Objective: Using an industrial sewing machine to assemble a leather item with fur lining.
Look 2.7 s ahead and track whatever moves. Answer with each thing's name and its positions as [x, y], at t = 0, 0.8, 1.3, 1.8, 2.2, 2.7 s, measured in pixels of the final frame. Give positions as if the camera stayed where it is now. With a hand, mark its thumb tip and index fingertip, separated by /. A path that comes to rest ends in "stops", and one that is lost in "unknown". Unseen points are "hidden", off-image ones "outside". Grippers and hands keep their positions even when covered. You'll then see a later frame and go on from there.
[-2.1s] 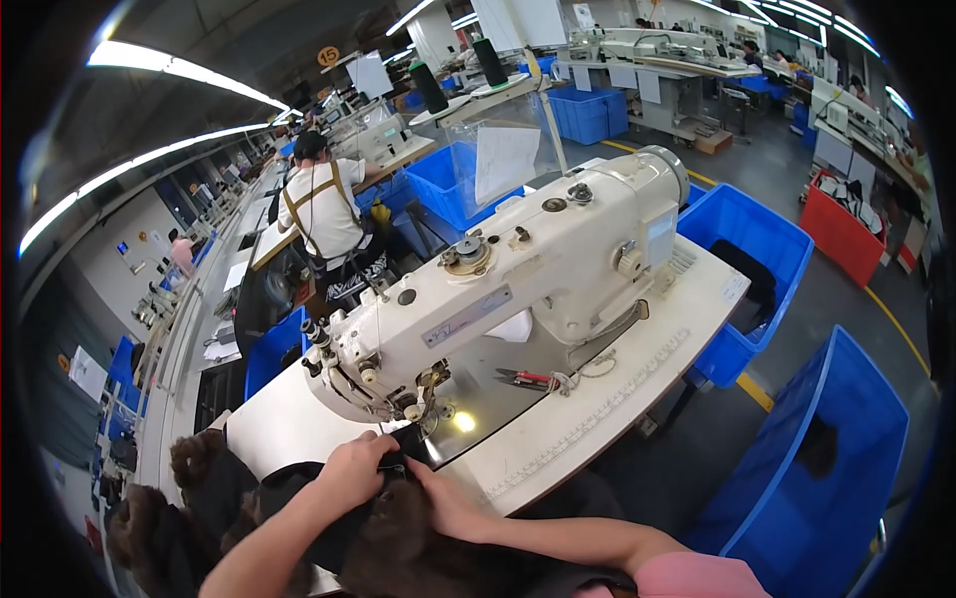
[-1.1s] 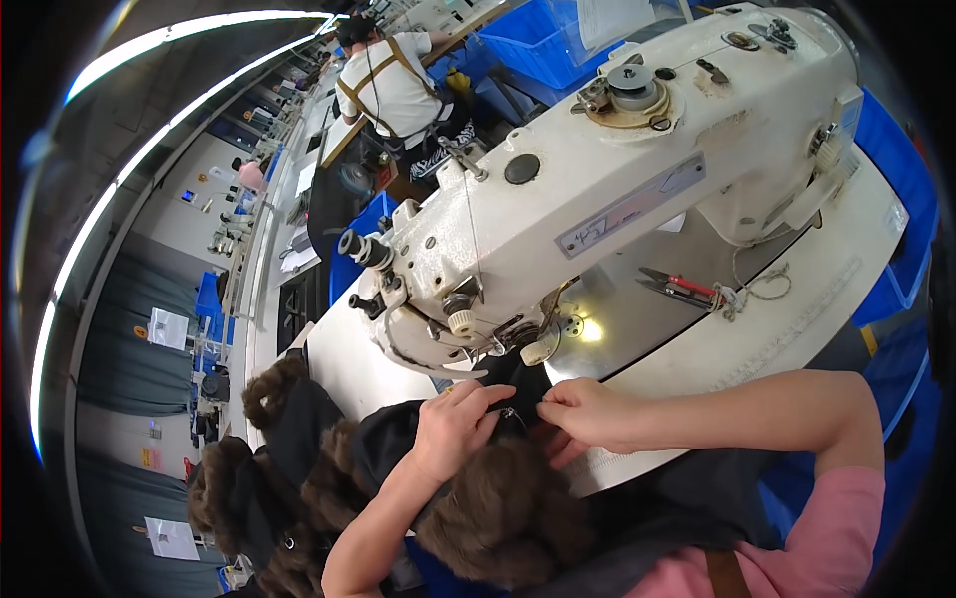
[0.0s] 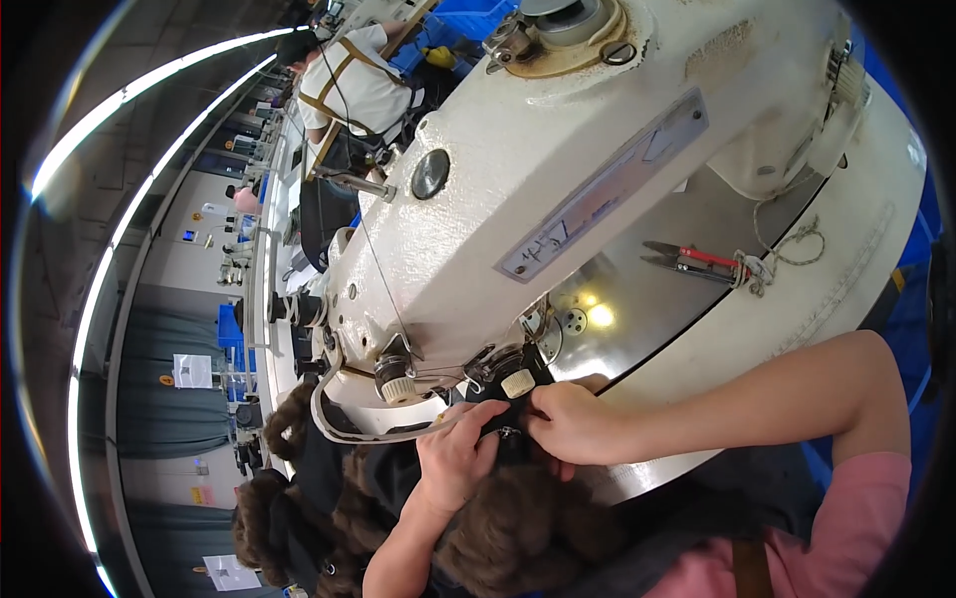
black leather piece with brown fur trim: [478, 496] [488, 494] [501, 488] [511, 481] stops
left hand: [491, 433]/[502, 404] [517, 428]/[521, 406] [546, 432]/[546, 427] [539, 417]/[541, 370] [544, 408]/[541, 364] [535, 408]/[539, 371]
right hand: [524, 420]/[532, 438] [566, 401]/[562, 395] [599, 403]/[590, 400] [607, 403]/[591, 396] stops

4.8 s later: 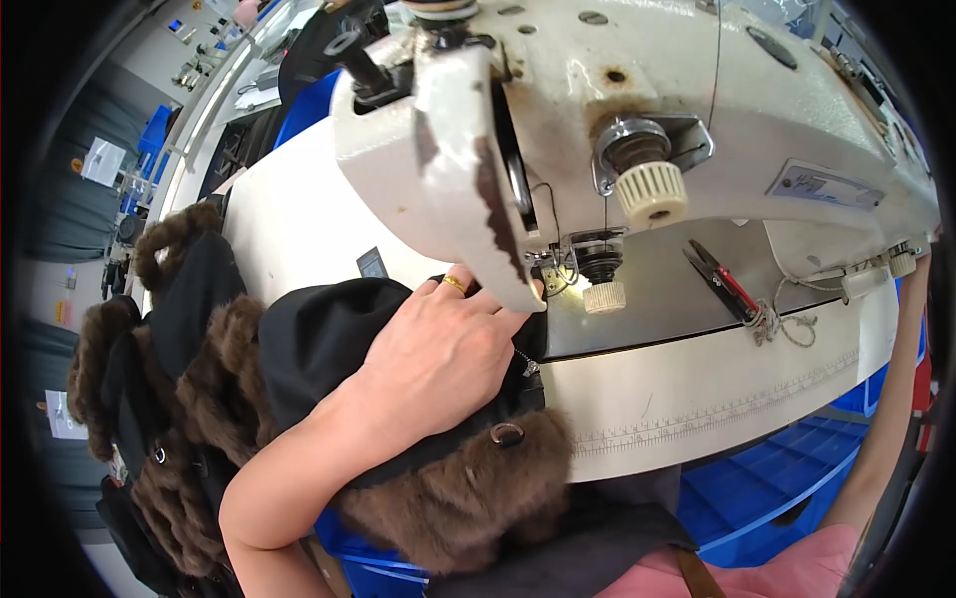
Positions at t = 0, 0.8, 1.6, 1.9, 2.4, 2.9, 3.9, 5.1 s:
left hand: [494, 338]/[514, 304] [461, 390]/[507, 352] [464, 379]/[476, 361] [492, 386]/[506, 364] [508, 348]/[513, 329] [499, 361]/[499, 354] [431, 336]/[475, 307] [431, 358]/[475, 328]

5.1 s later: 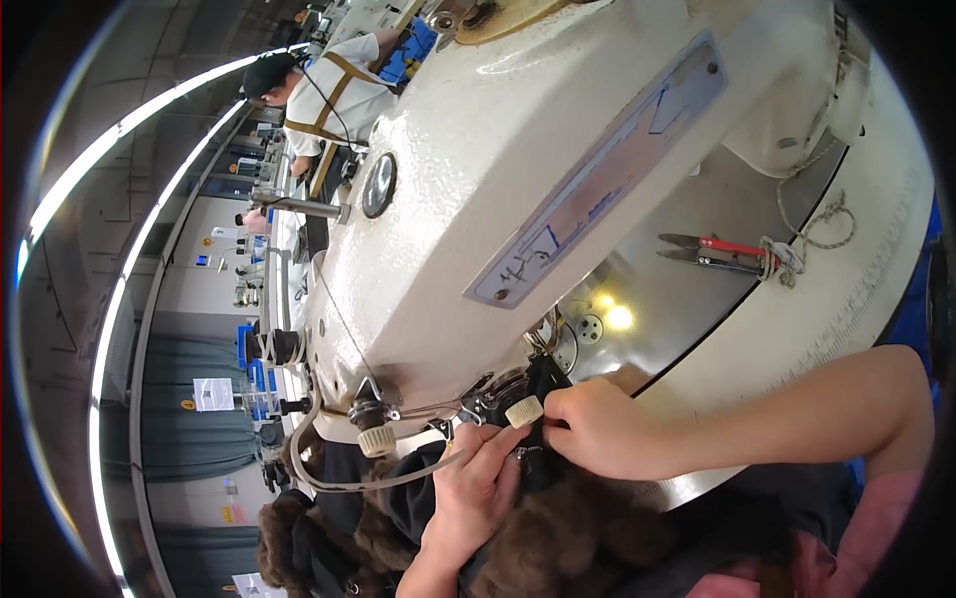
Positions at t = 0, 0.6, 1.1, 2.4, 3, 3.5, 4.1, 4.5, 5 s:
black leather piece with brown fur trim: [511, 511] [516, 515] [523, 509] [527, 487] [524, 484] [533, 488] [532, 495] stops
left hand: [509, 458]/[524, 426] [537, 446]/[543, 423] [555, 441]/[551, 424] [573, 432]/[562, 402] [561, 418]/[549, 416] [561, 435]/[559, 396] [546, 431]/[553, 395] [546, 439]/[553, 396] [538, 426]/[549, 395]
right hand: [550, 440]/[555, 450] [561, 419]/[548, 409] [607, 419]/[592, 410] [646, 410]/[613, 401] [637, 389]/[602, 381] [621, 390]/[585, 375] [612, 390]/[603, 380] [608, 400]/[608, 389] [609, 401]/[614, 390]

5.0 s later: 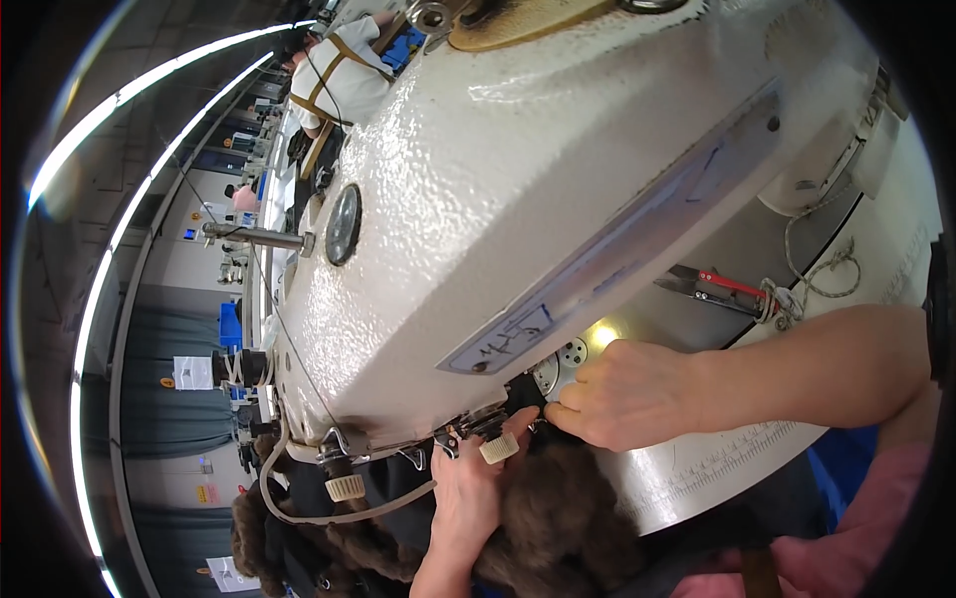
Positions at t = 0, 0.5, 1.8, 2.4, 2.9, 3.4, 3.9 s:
black leather piece with brown fur trim: [500, 505] [503, 516] [511, 515] [511, 512] [512, 506] [524, 515] [514, 507]
left hand: [515, 438]/[529, 410] [524, 443]/[535, 417] [537, 443]/[539, 423] [538, 431]/[541, 413] [549, 434]/[552, 410] [538, 437]/[529, 401] [504, 417]/[511, 392]
right hand: [589, 421]/[596, 409] [596, 422]/[579, 407] [584, 427]/[556, 423] [587, 397]/[554, 380] [621, 391]/[596, 383] [614, 403]/[572, 383] [586, 405]/[582, 394]

